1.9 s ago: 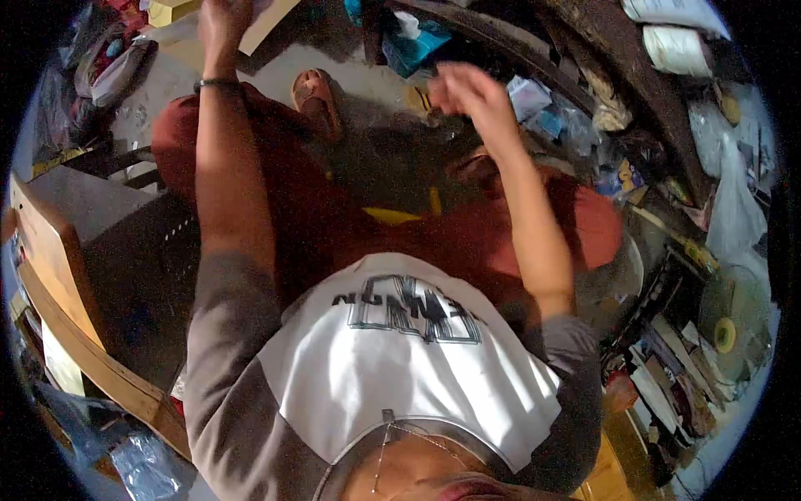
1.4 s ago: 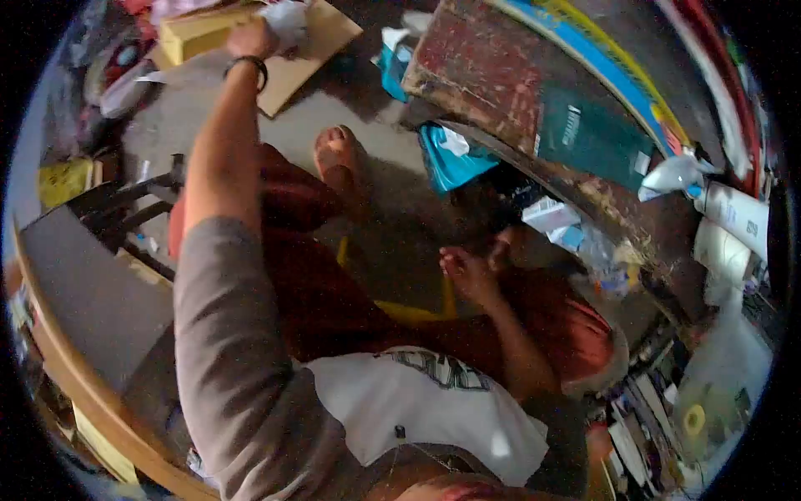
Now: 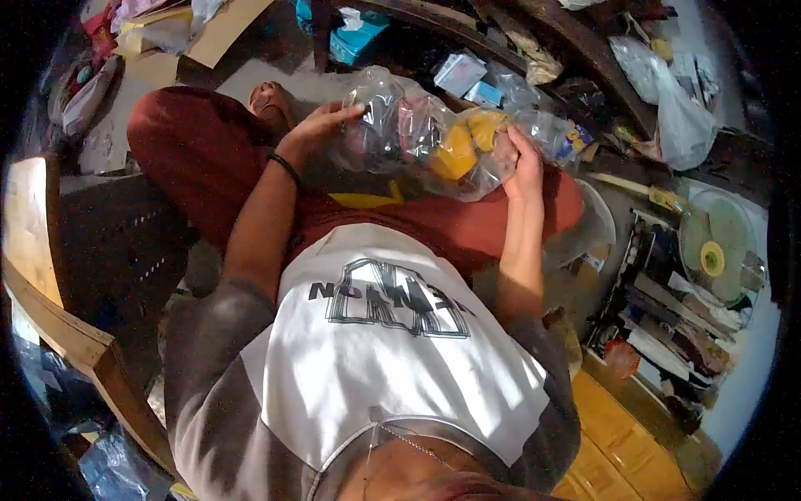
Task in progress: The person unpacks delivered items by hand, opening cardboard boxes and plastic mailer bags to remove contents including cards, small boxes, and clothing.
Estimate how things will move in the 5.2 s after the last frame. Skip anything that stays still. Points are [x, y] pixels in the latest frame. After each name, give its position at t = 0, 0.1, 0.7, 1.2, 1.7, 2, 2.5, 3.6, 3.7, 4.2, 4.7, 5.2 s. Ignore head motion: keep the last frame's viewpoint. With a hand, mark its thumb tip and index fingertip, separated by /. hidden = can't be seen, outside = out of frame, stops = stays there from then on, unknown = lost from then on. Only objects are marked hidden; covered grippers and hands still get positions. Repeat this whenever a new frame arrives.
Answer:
large clear plastic bag: [423, 132] [430, 132] [444, 112] [392, 135] [371, 116] [376, 121] [358, 110] [380, 119] [384, 118] [387, 116] [376, 111] [419, 98]
bundle of yellow, pink and gray socks: [428, 132] [437, 133] [435, 111] [387, 124] [363, 105] [370, 114] [369, 125] [368, 139] [384, 129] [349, 98] [348, 95] [393, 77]
left hand: [357, 104]/[357, 110] [366, 109]/[369, 112] [334, 83]/[338, 86] [381, 114]/[368, 105] [342, 102]/[349, 83] [359, 109]/[369, 94] [336, 94]/[341, 87] [366, 97]/[358, 95] [372, 109]/[366, 101] [435, 174]/[441, 153] [489, 181]/[483, 164] [310, 37]/[332, 44]
right hand: [513, 131]/[508, 129] [523, 130]/[516, 129] [535, 116]/[527, 116] [384, 151]/[389, 145] [380, 157]/[389, 128] [362, 121]/[364, 104] [385, 133]/[380, 110] [381, 154]/[380, 129] [386, 143]/[391, 122] [345, 114]/[349, 89] [353, 117]/[359, 84] [410, 88]/[433, 55]

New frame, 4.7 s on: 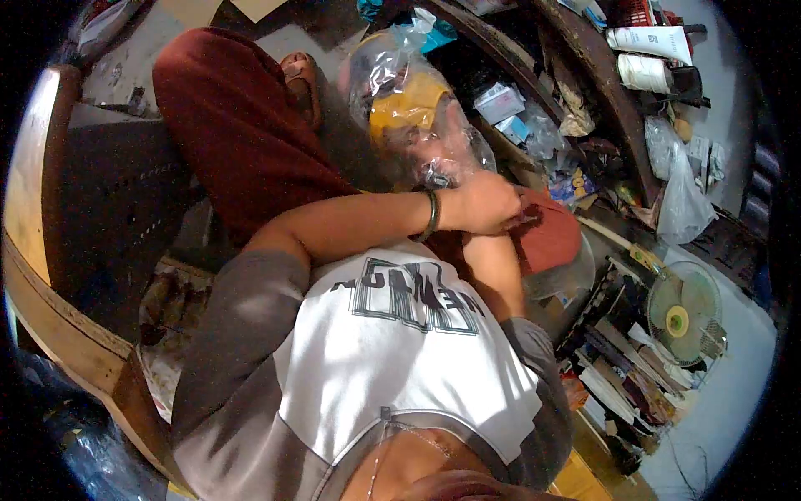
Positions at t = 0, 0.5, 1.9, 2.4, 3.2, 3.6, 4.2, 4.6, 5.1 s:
large clear plastic bag: [419, 119] [472, 121] [438, 121] [450, 126] [410, 142] [392, 92] stops
bundle of yellow, pink and gray socks: [403, 98] [455, 97] [450, 145] [558, 253] [555, 267] [539, 234] [492, 178] [490, 170] [436, 140]
left hand: [518, 222]/[516, 204] [388, 28]/[402, 41] [363, 47]/[363, 57] [334, 23]/[338, 27] [333, 62]/[322, 63] [361, 76]/[345, 64] [483, 235]/[501, 135] [476, 198]/[489, 128] [424, 106]/[451, 103]
right hand: [402, 121]/[415, 89] [470, 114]/[497, 87] [462, 136]/[457, 124] [571, 251]/[572, 237] [578, 253]/[577, 241] [562, 245]/[562, 233] [492, 166]/[485, 150] [503, 184]/[489, 145] [492, 184]/[463, 164]

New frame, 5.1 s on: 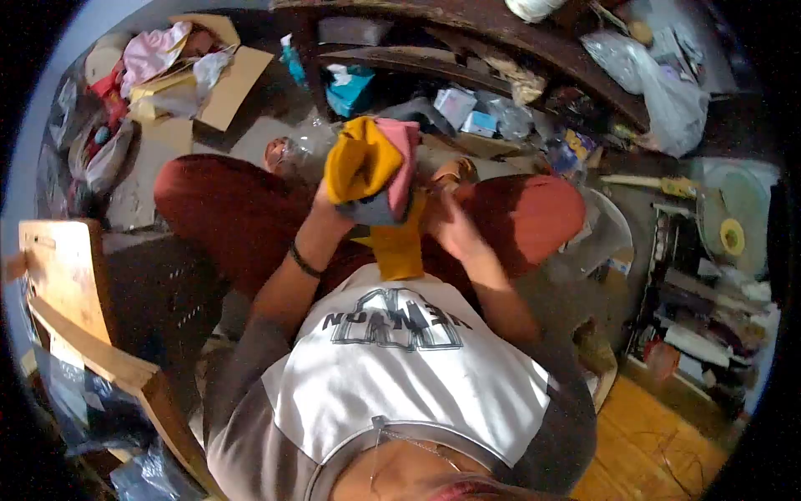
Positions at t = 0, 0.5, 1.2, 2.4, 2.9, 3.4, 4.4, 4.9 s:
bundle of yellow, pink and gray socks: [373, 173] [398, 165] [438, 183] [499, 226] [529, 220] [479, 208] hidden hidden
black plastic bag: [403, 94] [403, 94] [403, 94] [400, 108] [434, 115] [458, 118] hidden hidden
left hand: [339, 153]/[366, 137] [396, 196]/[381, 155] [435, 247]/[449, 207] [370, 122]/[370, 129] [440, 190]/[447, 171] [443, 98]/[468, 79] unknown
right hand: [446, 187]/[420, 181] [452, 175]/[411, 167] [460, 189]/[449, 188] [515, 241]/[510, 210] [540, 236]/[543, 209] [489, 223]/[492, 186] unknown

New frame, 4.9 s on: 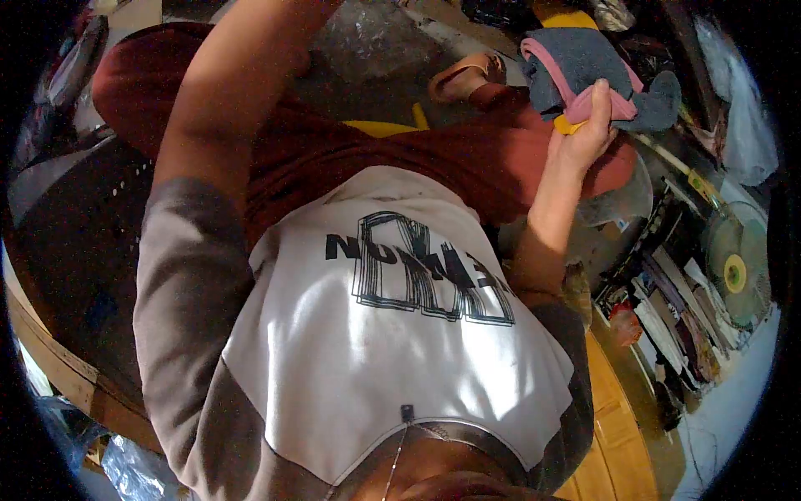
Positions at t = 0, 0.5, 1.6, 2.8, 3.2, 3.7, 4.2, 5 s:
large clear plastic bag: [369, 44] [369, 44] [369, 44] [369, 44] [369, 44] [369, 44] [385, 26] [632, 213]

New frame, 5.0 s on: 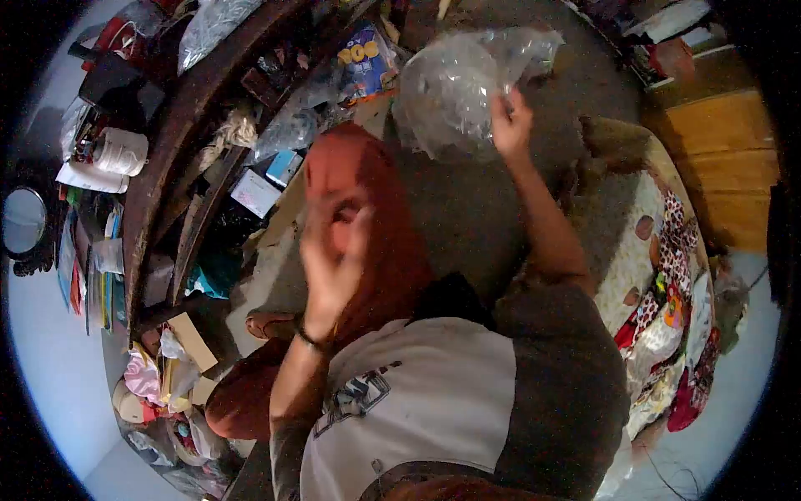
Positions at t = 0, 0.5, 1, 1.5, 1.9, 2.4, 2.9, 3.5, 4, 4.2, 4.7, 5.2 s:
large clear plastic bag: [473, 85] [436, 90] [432, 80] hidden hidden hidden hidden hidden hidden hidden hidden hidden
translucent white trash bag: [444, 98] [429, 79] [452, 81] [429, 57] [428, 87] stops
small clear plastic wrapper: hidden hidden hidden hidden hidden [331, 106] outside hidden hidden hidden hidden hidden
white plastic bag with yellow print: [290, 132] [290, 132] [290, 132] [290, 132] [290, 132] [290, 132] [290, 132] [290, 132] [282, 136] [287, 126] [286, 175] [307, 248]
left hand: [361, 216]/[335, 183] [391, 107]/[384, 106] [438, 91]/[434, 94] [378, 78]/[375, 87] [285, 143]/[272, 133] [267, 305]/[257, 296] [276, 305]/[270, 299] [282, 304]/[277, 298] [309, 212]/[299, 193] [298, 192]/[288, 173] [293, 199]/[280, 185] [289, 279]/[293, 264]
right hand: [492, 96]/[498, 84] [452, 88]/[452, 87] [451, 110]/[452, 104] [440, 95]/[441, 90] [391, 72]/[388, 62] [325, 139]/[328, 112] [450, 21]/[444, 28] [424, 72]/[439, 65] [284, 139]/[291, 116] [293, 108]/[296, 106] [307, 229]/[313, 219] [336, 332]/[336, 322]

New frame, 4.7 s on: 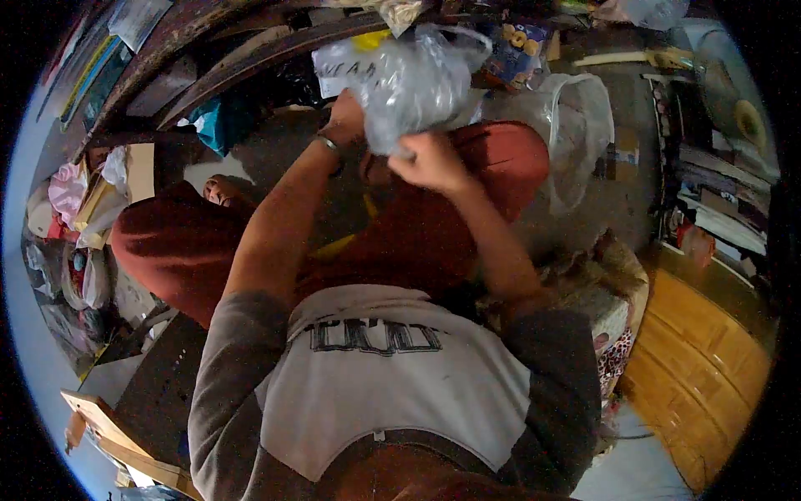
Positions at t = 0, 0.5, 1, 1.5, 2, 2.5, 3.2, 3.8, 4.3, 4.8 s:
white plastic bag with yellow print: [403, 85] [378, 173] [357, 202] [316, 226] [267, 166] [312, 121] [336, 53] hidden hidden hidden
blue sachet: hidden [418, 48] [418, 48] [418, 48] [418, 48] [418, 48] [418, 48] [397, 44] [469, 86] [479, 104]
left hand: [376, 108]/[372, 84] [333, 190]/[342, 175] [361, 239]/[368, 211] [323, 260]/[292, 181] [319, 210]/[310, 173] unknown
right hand: [394, 157]/[404, 151] [343, 275]/[347, 263] [368, 246]/[359, 208] [334, 227]/[326, 200] [290, 179]/[300, 145] [331, 147]/[347, 131] [346, 36]/[348, 36] [424, 42]/[422, 51] [489, 90]/[495, 87] [495, 136]/[501, 129]

